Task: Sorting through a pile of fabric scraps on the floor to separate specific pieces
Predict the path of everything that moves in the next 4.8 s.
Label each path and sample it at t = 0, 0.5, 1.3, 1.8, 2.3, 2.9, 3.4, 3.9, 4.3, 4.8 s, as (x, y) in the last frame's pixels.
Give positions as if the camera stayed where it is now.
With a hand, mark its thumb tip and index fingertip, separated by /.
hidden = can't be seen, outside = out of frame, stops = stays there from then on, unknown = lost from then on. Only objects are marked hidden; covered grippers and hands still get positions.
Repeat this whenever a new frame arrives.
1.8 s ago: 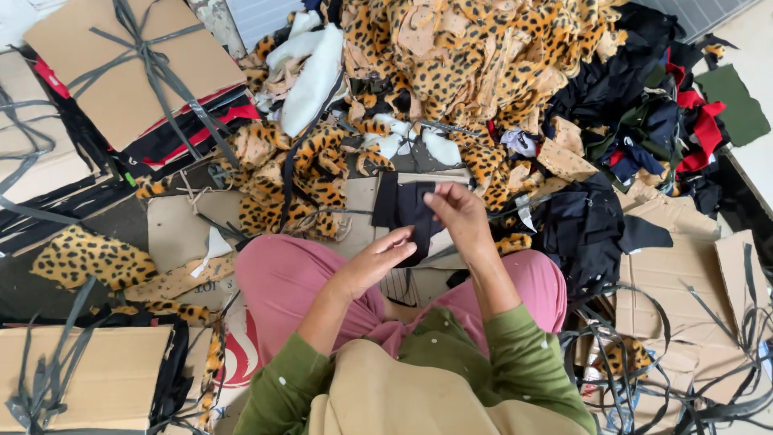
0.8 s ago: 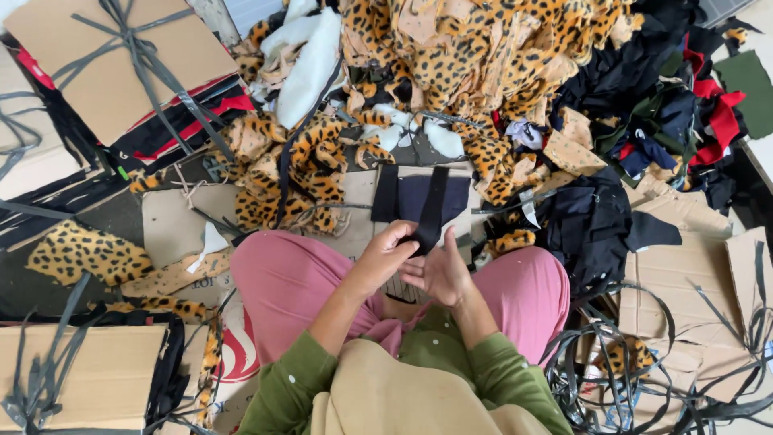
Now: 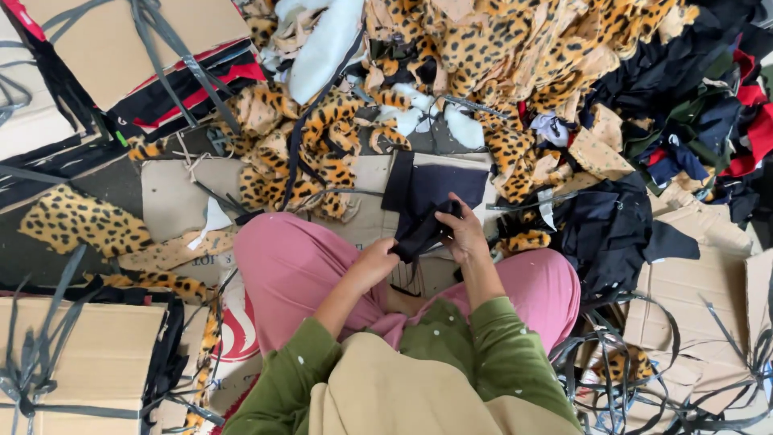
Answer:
black fabric strip: (425, 232) (420, 233) (410, 229) (418, 233) (422, 220) (413, 229) stops
black fabric scrap: hidden hidden hidden hidden hidden (579, 229) (467, 230) (420, 229) (408, 236) (413, 209)
left hand: (399, 255)/(400, 238) (393, 225)/(388, 211) (391, 245)/(401, 215) (388, 245)/(400, 217) (385, 244)/(404, 213) (398, 242)/(410, 211) (442, 251)/(440, 209) (410, 239)/(409, 225) (405, 247)/(408, 233) (405, 208)/(405, 196)
right hand: (433, 213)/(451, 193) (442, 229)/(451, 219) (403, 230)/(411, 202) (445, 235)/(445, 235) (422, 277)/(420, 282) (584, 242)/(591, 218) (487, 233)/(489, 220) (440, 221)/(440, 222) (419, 229)/(417, 221) (437, 197)/(442, 191)

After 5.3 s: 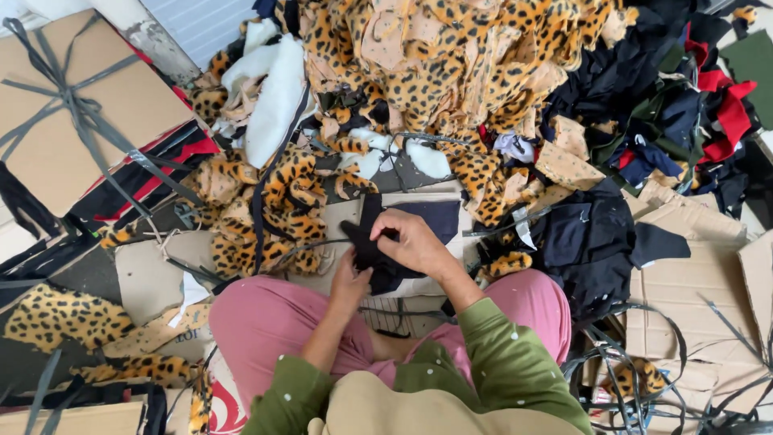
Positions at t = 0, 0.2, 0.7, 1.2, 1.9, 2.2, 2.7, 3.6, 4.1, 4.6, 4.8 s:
black fabric scrap: (368, 245) (367, 249) (382, 242) (387, 223) (380, 225) stops
tapered dark fabric scrap: (658, 244) (658, 244) (658, 244) (658, 244) (658, 244) (658, 244) (666, 259) (450, 280) (420, 265) (419, 231) (415, 226)
left hand: (374, 266)/(358, 242) (354, 269)/(343, 239) (366, 248)/(367, 232) (365, 227)/(361, 205) (380, 261)/(369, 230) (413, 262)/(409, 228) (532, 286)/(536, 252) (445, 289)/(451, 267) (399, 273)/(400, 257) (396, 233)/(396, 216) (396, 234)/(390, 215)
right hand: (377, 241)/(373, 236) (387, 247)/(383, 245) (397, 228)/(392, 220) (409, 207)/(406, 200) (373, 246)/(377, 218) (462, 235)/(469, 215) (628, 272)/(636, 269) (496, 250)/(462, 237) (432, 251)/(436, 237) (437, 215)/(438, 206) (438, 207)/(438, 201)

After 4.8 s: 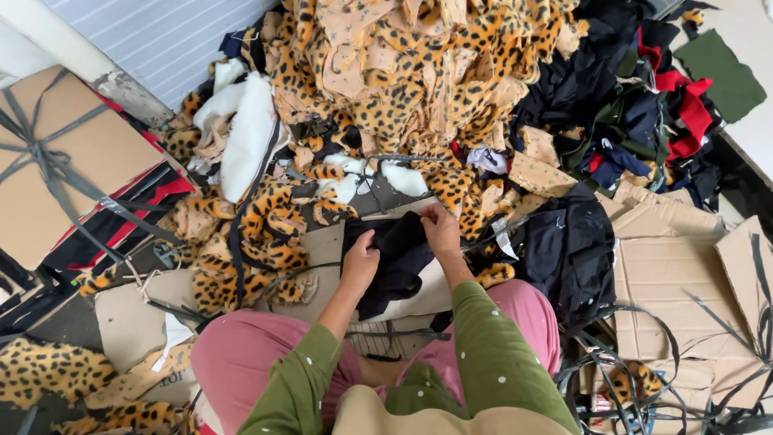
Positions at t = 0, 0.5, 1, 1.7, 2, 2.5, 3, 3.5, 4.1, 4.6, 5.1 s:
small black fabric scrap: hidden hidden hidden (593, 272) (502, 289) (404, 296) (402, 293) (424, 263) (408, 264) (403, 277) (400, 275)
left hand: (377, 251)/(371, 232) (386, 269)/(380, 241) (397, 274)/(396, 241) (516, 297)/(517, 263) (477, 273)/(475, 261) (401, 290)/(405, 278) (403, 285)/(406, 276) (421, 286)/(416, 271) (393, 279)/(392, 262) (400, 299)/(397, 266) (390, 303)/(395, 270)
right hand: (421, 219)/(421, 213) (387, 254)/(392, 229) (407, 252)/(412, 220) (579, 275)/(594, 261) (525, 311)/(506, 286) (419, 276)/(408, 253) (401, 278)/(412, 278) (425, 246)/(425, 243) (423, 254)/(426, 246) (408, 276)/(419, 244) (395, 273)/(395, 247)

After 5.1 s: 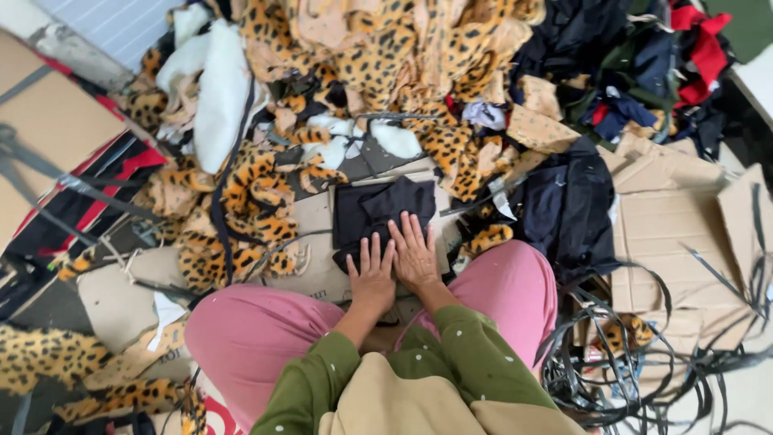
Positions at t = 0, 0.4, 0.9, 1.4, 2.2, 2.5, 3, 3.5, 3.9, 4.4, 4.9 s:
small black fabric scrap: (396, 248) (423, 246) (417, 249) hidden hidden hidden hidden hidden hidden hidden hidden
long black fabric scrap: hidden hidden (577, 234) (478, 229) (386, 264) (390, 241) (390, 231) (379, 242) (384, 251) stops
left hand: (387, 276)/(391, 243) (434, 264)/(439, 228) (499, 264)/(505, 230) (455, 241)/(453, 235) (381, 286)/(377, 265) (374, 261)/(368, 237) (361, 264)/(362, 247) (360, 272)/(356, 254) (354, 263)/(349, 246) (345, 259)/(343, 245) (348, 254)/(344, 236)
right hand: (390, 246)/(389, 220) (459, 221)/(457, 212) (560, 232)/(568, 231) (472, 256)/(480, 248) (397, 238)/(401, 231) (406, 230)/(406, 212) (432, 216)/(417, 214) (392, 247)/(394, 243) (396, 267)/(403, 270) (372, 276)/(380, 272) (366, 256)/(364, 249)

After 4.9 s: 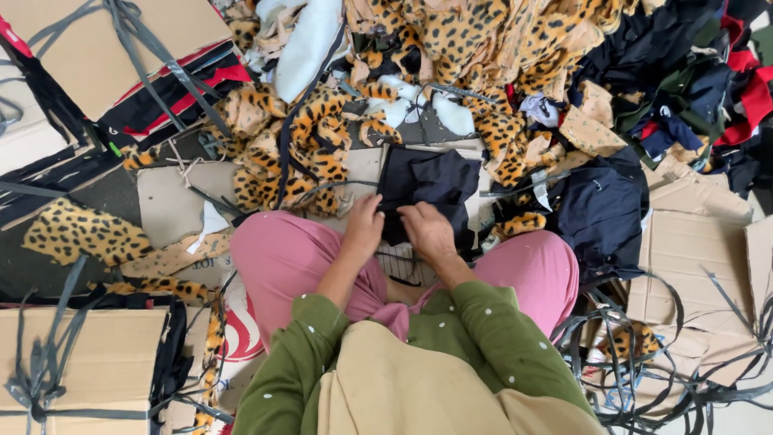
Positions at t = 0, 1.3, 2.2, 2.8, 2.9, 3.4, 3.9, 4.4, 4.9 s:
long black fabric scrap: (417, 214) (439, 204) hidden hidden hidden hidden hidden hidden hidden
navy scrap with white thread: hidden (617, 201) (459, 220) (413, 214) (427, 213) (488, 207) (462, 194) (455, 196) (454, 193)
left hand: (382, 212)/(382, 193) (497, 232)/(503, 199) (443, 202)/(443, 199) (381, 199)/(380, 193) (405, 202)/(404, 193) (454, 226)/(457, 219) (440, 206)/(433, 184) (431, 213)/(431, 195) (429, 211)/(427, 191)
right hand: (400, 217)/(399, 209) (546, 215)/(570, 199) (444, 242)/(447, 245) (449, 217)/(453, 211) (468, 196)/(470, 193) (501, 181)/(499, 173) (473, 150)/(476, 129) (467, 156)/(468, 145) (457, 154)/(457, 155)

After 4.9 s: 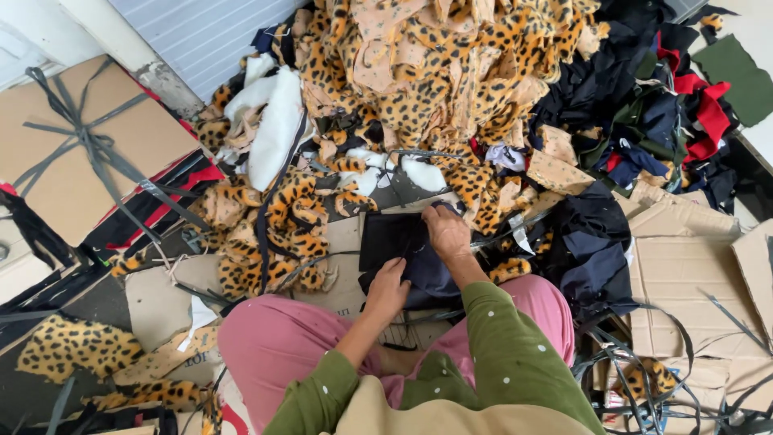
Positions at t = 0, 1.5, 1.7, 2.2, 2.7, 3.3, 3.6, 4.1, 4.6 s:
navy scrap with white thread: (429, 256) (435, 236) stops
dark navy fabric scrap: hidden hidden (602, 252) (594, 263) (433, 285) (393, 273) (394, 261) (419, 275) (406, 276)
left hand: (409, 278)/(404, 258) (428, 287)/(423, 252) (505, 286)/(516, 251) (561, 287)/(557, 266) (423, 278)/(412, 263) (357, 278)/(354, 266) (355, 275)/(350, 260) (382, 272)/(381, 254) (404, 289)/(398, 258)
right hand: (425, 217)/(426, 217) (428, 257)/(437, 232) (527, 263)/(549, 245) (562, 290)/(574, 275) (451, 266)/(450, 256) (401, 252)/(405, 252) (415, 247)/(422, 245) (443, 252)/(451, 239) (398, 257)/(402, 230)

